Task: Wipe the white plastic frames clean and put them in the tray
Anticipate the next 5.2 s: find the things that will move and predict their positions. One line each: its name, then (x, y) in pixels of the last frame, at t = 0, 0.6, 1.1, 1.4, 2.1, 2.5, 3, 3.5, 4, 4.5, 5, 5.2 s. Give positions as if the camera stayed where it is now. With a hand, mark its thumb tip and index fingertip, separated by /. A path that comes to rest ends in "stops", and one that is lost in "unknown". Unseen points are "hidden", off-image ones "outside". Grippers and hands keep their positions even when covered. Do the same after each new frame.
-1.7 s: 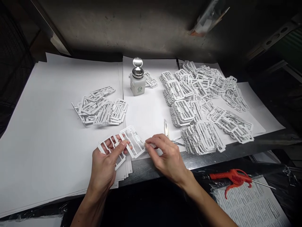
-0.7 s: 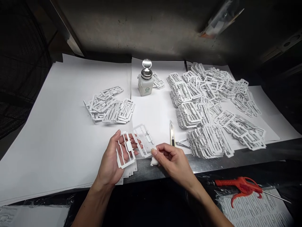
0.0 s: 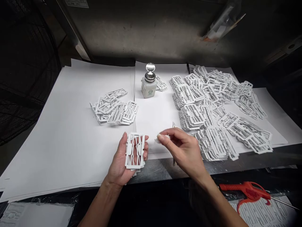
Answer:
white cotton wiping wad: (161, 138) (150, 125) (148, 133) (153, 136) (147, 150) (147, 159) (133, 161) (135, 149) (122, 132) (136, 141) (152, 156) (149, 165)
stack of white plastic frames: (135, 151) (135, 151) (135, 152) (134, 150) (133, 149) (132, 148) (131, 148) (117, 144) (90, 140) (97, 107) (95, 141) (115, 153)
white plastic frame: (135, 151) (135, 151) (135, 150) (134, 149) (133, 148) (132, 147) (131, 146) (118, 144) hidden hidden hidden hidden
white plastic frame: hidden hidden hidden hidden hidden hidden hidden hidden (117, 119) (126, 129) (138, 138) (136, 146)
left hand: (128, 134)/(147, 136) (130, 135)/(145, 137) (130, 135)/(144, 139) (130, 134)/(144, 137) (127, 134)/(141, 136) (125, 133)/(141, 136) (125, 133)/(140, 135) (110, 131)/(124, 129) (97, 129)/(94, 124) (110, 108)/(105, 107) (111, 136)/(107, 128) (128, 148)/(128, 141)
right hand: (160, 137)/(160, 137) (150, 124)/(148, 123) (148, 133)/(145, 132) (153, 136)/(151, 135) (147, 150)/(143, 147) (146, 160)/(143, 160) (132, 162)/(127, 162) (136, 141)/(136, 147) (119, 124)/(124, 132) (132, 130)/(137, 141) (148, 143)/(148, 154) (147, 152)/(146, 163)

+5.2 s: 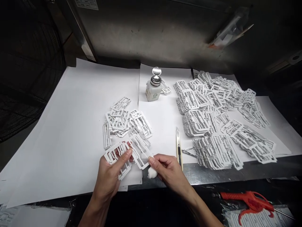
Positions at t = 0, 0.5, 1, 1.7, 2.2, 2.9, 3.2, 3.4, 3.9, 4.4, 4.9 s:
white cotton wiping wad: (152, 172) (162, 152) (160, 139) (156, 166) (148, 163) (154, 142) (156, 145) (157, 146) (159, 149) (161, 152) (162, 146)
stack of white plastic frames: (118, 158) (123, 160) (123, 161) (121, 158) (128, 156) (132, 162) (136, 171) (138, 173) (138, 174) (135, 172) (132, 160)
white plastic frame: (140, 151) (144, 155) (144, 157) (143, 150) (140, 151) (132, 161) (137, 171) (138, 172) (138, 173) (135, 172) (132, 160)
left hand: (132, 153)/(131, 146) (136, 154)/(135, 148) (137, 155)/(135, 149) (136, 149)/(132, 148) (138, 146)/(138, 141) (122, 143)/(143, 144) (137, 149)/(151, 160) (139, 151)/(153, 168) (142, 152)/(152, 173) (139, 149)/(151, 163) (127, 142)/(144, 146)
right hand: (151, 159)/(149, 170) (161, 152)/(160, 147) (159, 139)/(158, 137) (156, 167)/(151, 164) (150, 170)/(149, 171) (156, 142)/(154, 140) (153, 150)/(149, 152) (152, 152)/(154, 156) (152, 157)/(156, 157) (159, 153)/(158, 154) (163, 149)/(161, 144)

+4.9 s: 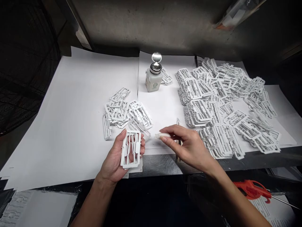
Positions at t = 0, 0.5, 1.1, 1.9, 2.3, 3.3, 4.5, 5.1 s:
white cotton wiping wad: (162, 136) (143, 153) (149, 152) (132, 169) (139, 160) hidden (130, 148) (125, 160)
stack of white plastic frames: (131, 149) (130, 149) (128, 148) (128, 146) (128, 145) (131, 153) (102, 156) (105, 153)
white plastic frame: (131, 149) (131, 148) (129, 147) (128, 146) (128, 145) (132, 152) (102, 155) (105, 153)
left hand: (126, 132)/(143, 136) (124, 130)/(138, 132) (121, 130)/(137, 132) (119, 131)/(134, 130) (119, 131)/(134, 128) (123, 133)/(136, 130) (96, 137)/(111, 135) (98, 135)/(111, 135)
right hand: (163, 138)/(160, 133) (145, 159)/(139, 154) (151, 155)/(146, 152) (133, 172)/(130, 173) (139, 164)/(133, 163) (132, 135)/(127, 132) (131, 143)/(131, 147) (124, 161)/(120, 164)

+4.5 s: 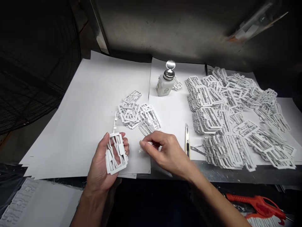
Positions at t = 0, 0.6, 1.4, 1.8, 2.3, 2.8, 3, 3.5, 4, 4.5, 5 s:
white cotton wiping wad: (143, 148) (138, 159) (133, 161) (133, 163) (133, 163) (116, 168) (108, 176) (119, 169) (126, 166) (137, 155) (159, 162)
stack of white plastic frames: (116, 153) (119, 150) (96, 152) (95, 145) (99, 124) (102, 139) (102, 145) (105, 143) (102, 125) (114, 143) (124, 151)
white plastic frame: (116, 120) (116, 120) (116, 120) (116, 120) (116, 120) (116, 120) (116, 120) (116, 120) (117, 125) (126, 140) (142, 156)
left hand: (111, 135)/(124, 134) (114, 132)/(125, 134) (91, 132)/(100, 134) (93, 128)/(103, 129) (111, 121)/(107, 122) (92, 122)/(110, 122) (91, 127)/(109, 127) (92, 126)/(112, 127) (117, 123)/(109, 121) (129, 148)/(121, 130) (141, 151)/(142, 145)
right hand: (144, 143)/(144, 147) (137, 160)/(133, 162) (134, 158)/(131, 163) (133, 159)/(130, 166) (134, 160)/(131, 166) (111, 155)/(113, 162) (107, 166)/(115, 174) (117, 155)/(120, 161) (123, 154)/(127, 161) (133, 146)/(134, 145) (151, 150)/(153, 158)

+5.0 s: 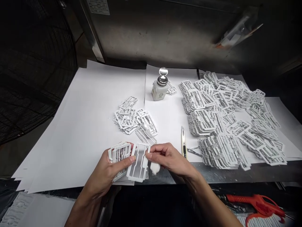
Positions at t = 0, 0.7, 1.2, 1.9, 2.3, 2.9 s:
white cotton wiping wad: (155, 167) (154, 141) (151, 151) (158, 160) (150, 170) (152, 174)
stack of white plastic frames: (120, 158) (122, 159) (120, 156) (117, 153) (121, 154) (137, 158)
white plastic frame: (139, 162) (141, 160) (140, 155) (138, 149) (141, 149) (139, 156)
left hand: (137, 157)/(138, 151) (139, 159)/(138, 144) (138, 153)/(136, 144) (135, 147)/(131, 139) (138, 148)/(135, 143) (134, 144)/(145, 145)
right hand: (147, 156)/(149, 163) (152, 141)/(150, 139) (150, 153)/(148, 149) (158, 161)/(156, 160) (149, 161)/(148, 166) (148, 176)/(147, 173)

